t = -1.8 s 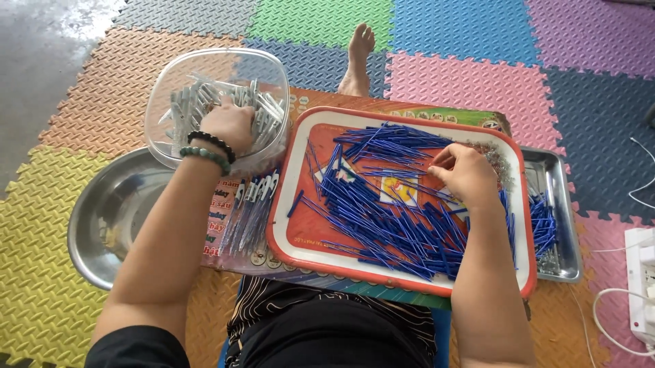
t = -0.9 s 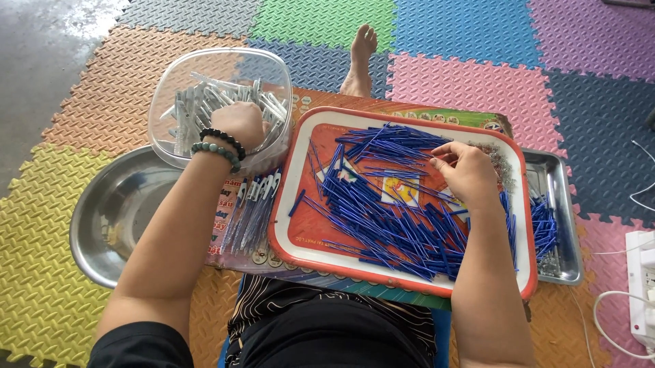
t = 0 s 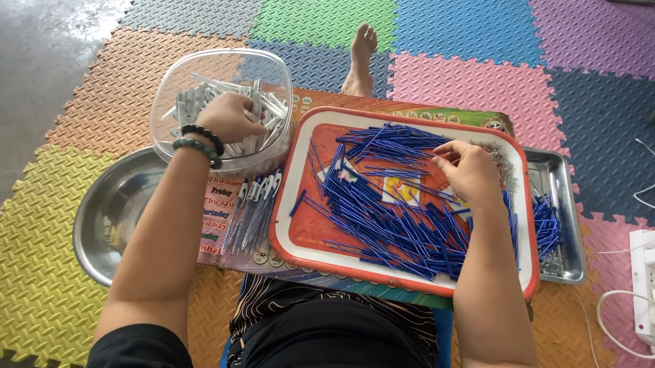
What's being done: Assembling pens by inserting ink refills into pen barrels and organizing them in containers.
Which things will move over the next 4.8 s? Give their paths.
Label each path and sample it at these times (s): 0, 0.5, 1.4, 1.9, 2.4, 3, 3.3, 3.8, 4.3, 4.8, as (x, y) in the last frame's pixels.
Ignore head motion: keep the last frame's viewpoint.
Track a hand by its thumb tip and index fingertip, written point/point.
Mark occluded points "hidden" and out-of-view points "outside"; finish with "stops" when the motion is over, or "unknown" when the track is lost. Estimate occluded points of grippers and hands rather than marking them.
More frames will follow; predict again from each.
clear pen barrel with white clip: hidden (245, 108) (390, 167) (385, 166) (389, 169) (388, 168) (383, 162) (382, 160) (380, 161) (381, 180)
left hand: (263, 131)/(252, 120) (251, 119)/(245, 109) (389, 171)/(395, 146) (384, 170)/(391, 146) (388, 173)/(396, 150) (387, 172)/(395, 149) (384, 165)/(390, 141) (383, 162)/(387, 138) (383, 162)/(386, 139) (384, 182)/(395, 146)
right hand: (437, 162)/(436, 156) (439, 157)/(437, 152) (418, 134)/(425, 129) (407, 140)/(408, 138) (414, 138)/(412, 139) (413, 139)/(410, 142) (407, 140)/(404, 139) (392, 177)/(395, 172) (396, 172)/(398, 167) (439, 122)/(475, 92)

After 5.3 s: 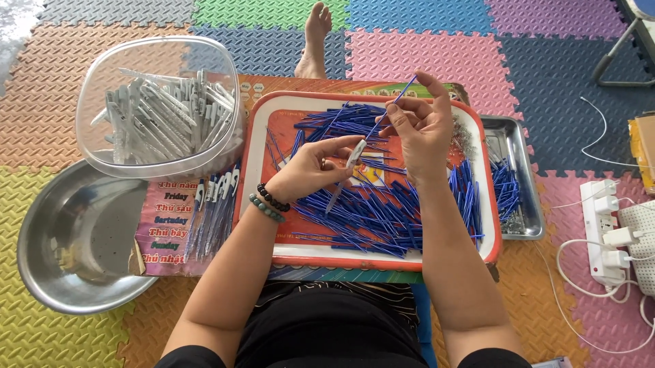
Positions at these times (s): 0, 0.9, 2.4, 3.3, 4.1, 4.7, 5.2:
clear pen barrel with white clip: (349, 170) (344, 160) (335, 153) (325, 141) (342, 152) stops
left hand: (349, 172)/(357, 135) (346, 163)/(349, 132) (339, 150)/(335, 109) (327, 135)/(325, 116) (344, 154)/(348, 133) (343, 158)/(347, 134) (345, 161)/(349, 137)
right hand: (394, 105)/(423, 74) (362, 127)/(361, 124) (411, 150)/(412, 145) (356, 145)/(359, 141) (371, 119)/(378, 91) (377, 111)/(389, 94) (369, 115)/(378, 101)

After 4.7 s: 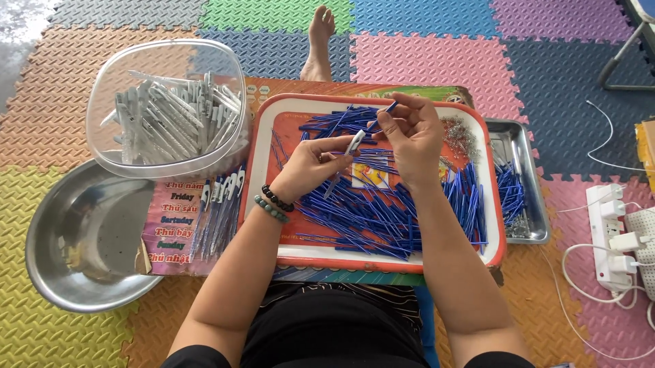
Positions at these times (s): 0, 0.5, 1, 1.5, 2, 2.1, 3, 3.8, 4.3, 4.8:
clear pen barrel with white clip: (348, 155) (351, 156) (350, 153) (348, 151) (347, 148) (346, 147) (346, 146) (350, 143) (311, 127) (224, 195)
short blue pen plunger: (381, 116) (377, 122) (377, 124) (376, 125) (370, 129) (370, 128) hidden hidden hidden hidden
left hand: (348, 160)/(352, 137) (350, 164)/(354, 140) (347, 162)/(353, 140) (347, 157)/(354, 137) (344, 153)/(351, 133) (345, 152)/(351, 132) (340, 156)/(350, 131) (342, 156)/(349, 136) (313, 141)/(313, 115) (227, 203)/(219, 192)
right hand: (384, 114)/(396, 97) (375, 118)/(384, 104) (375, 119)/(384, 107) (380, 119)/(383, 110) (375, 123)/(373, 118) (379, 119)/(373, 120) (371, 125)/(372, 127) (378, 118)/(378, 119) (387, 154)/(385, 149) (386, 159)/(385, 154)

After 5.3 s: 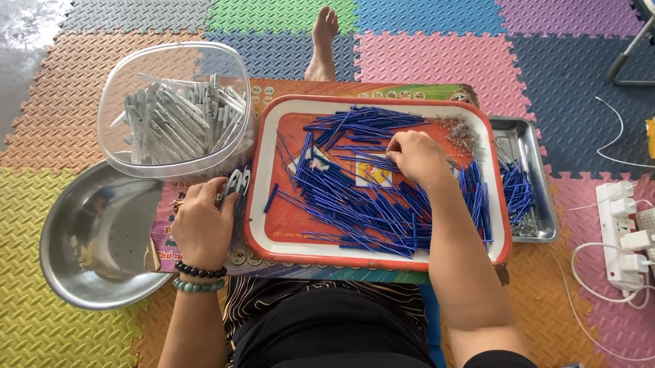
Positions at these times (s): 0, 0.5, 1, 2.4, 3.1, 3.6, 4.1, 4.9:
clear pen barrel with white clip: hidden hidden hidden (354, 155) (335, 145) (330, 147) (351, 157) (354, 153)
left hand: (237, 196)/(223, 182) (181, 105)/(199, 94) (218, 107)/(200, 111) (365, 149)/(364, 128) (336, 127)/(338, 112) (332, 130)/(330, 115) (352, 147)/(360, 134) (353, 148)/(363, 133)
right hand: (391, 157)/(390, 154) (393, 160)/(393, 151) (391, 140)/(388, 137) (370, 126)/(375, 125) (367, 144)/(368, 142) (364, 157)/(366, 153) (403, 103)/(413, 91) (377, 121)/(374, 125)

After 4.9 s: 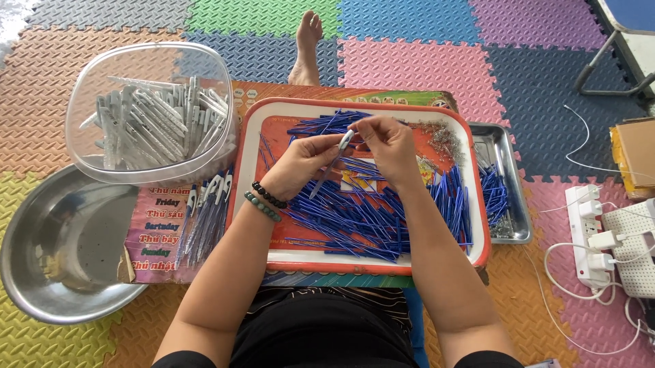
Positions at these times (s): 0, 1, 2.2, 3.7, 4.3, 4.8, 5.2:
short blue pen plunger: hidden (365, 116) (362, 131) hidden hidden hidden hidden
left hand: (336, 150)/(346, 135) (337, 153)/(345, 141) (337, 156)/(346, 142) stops
right hand: (359, 123)/(356, 127) (366, 118)/(373, 98) (364, 119)/(370, 114) (358, 130)/(358, 131) (359, 130)/(361, 134) stops

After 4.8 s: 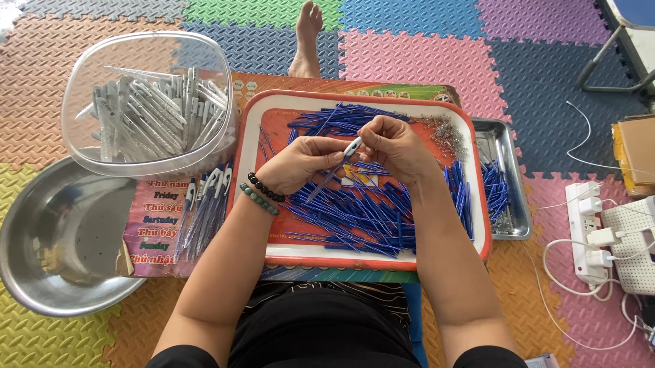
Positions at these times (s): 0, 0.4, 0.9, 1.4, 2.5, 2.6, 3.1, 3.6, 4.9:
clear pen barrel with white clip: (341, 160) (341, 158) (313, 139) (211, 188) hidden hidden hidden hidden hidden
bunch of assembled pens: (204, 213) (204, 213) (204, 213) (204, 213) (208, 209) (209, 207) (208, 207) (209, 199) (261, 307)
left hand: (340, 155)/(351, 143) (340, 153)/(349, 141) (320, 131)/(317, 110) (211, 196)/(208, 178) (228, 247)/(186, 184) (228, 248)/(187, 183) (229, 240)/(188, 183) (229, 219)/(189, 186) (286, 301)/(304, 276)
right hand: (362, 130)/(366, 135) (363, 128)/(366, 133) (407, 149)/(408, 147) (409, 139)/(409, 139) (396, 129)/(400, 131) (396, 129)/(400, 131) (398, 132)/(401, 133) (403, 128)/(406, 130) (253, 242)/(238, 232)

